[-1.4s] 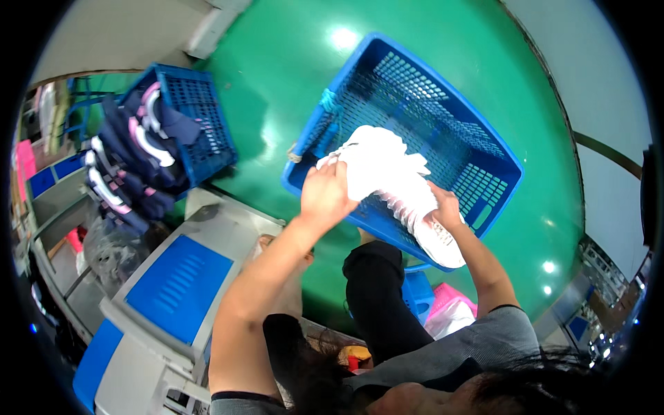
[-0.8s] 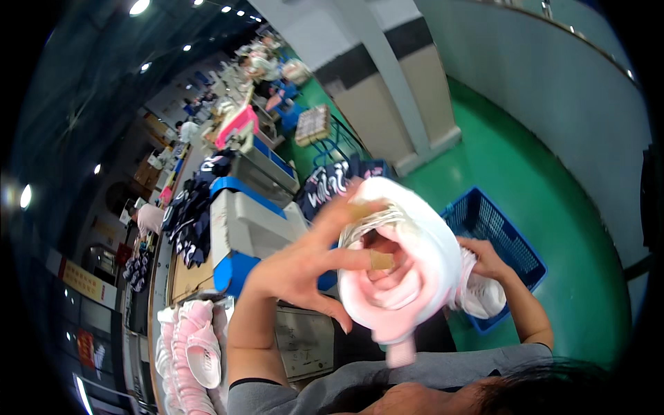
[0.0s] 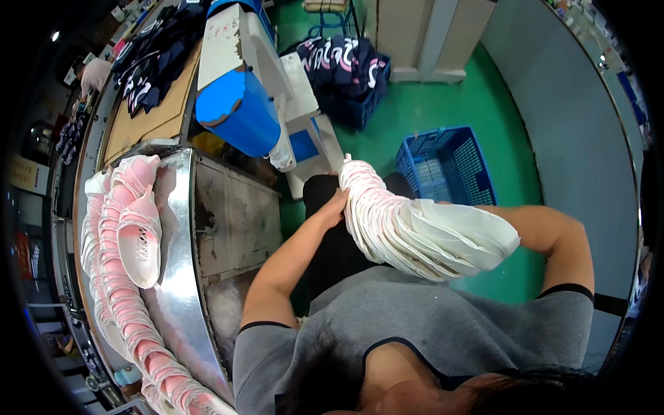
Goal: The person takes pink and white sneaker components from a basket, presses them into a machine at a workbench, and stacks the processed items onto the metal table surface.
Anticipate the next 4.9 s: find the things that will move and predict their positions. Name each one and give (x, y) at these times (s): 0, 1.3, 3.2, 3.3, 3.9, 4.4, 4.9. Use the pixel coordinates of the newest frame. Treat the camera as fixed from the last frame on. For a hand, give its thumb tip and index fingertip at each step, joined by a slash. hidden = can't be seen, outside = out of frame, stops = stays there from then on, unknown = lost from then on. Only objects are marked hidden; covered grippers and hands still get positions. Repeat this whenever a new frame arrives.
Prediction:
long stack of pink and white sneaker uppers: (415, 228) (360, 226) stops
small bunch of pink and white sneaker uppers: hidden (264, 220) (264, 222) (260, 221) (252, 189) (266, 223) (238, 192)
left hand: (347, 183)/(357, 187) (296, 236)/(295, 213) (280, 205)/(281, 199) (275, 204)/(278, 198) (268, 162)/(271, 157) (298, 204)/(291, 198) (271, 171)/(265, 163)
right hand: (399, 228)/(390, 227) (312, 178)/(309, 175) (313, 155)/(312, 158) (319, 148)/(319, 150) (290, 151)/(294, 154) (295, 159)/(299, 170) (291, 150)/(296, 153)

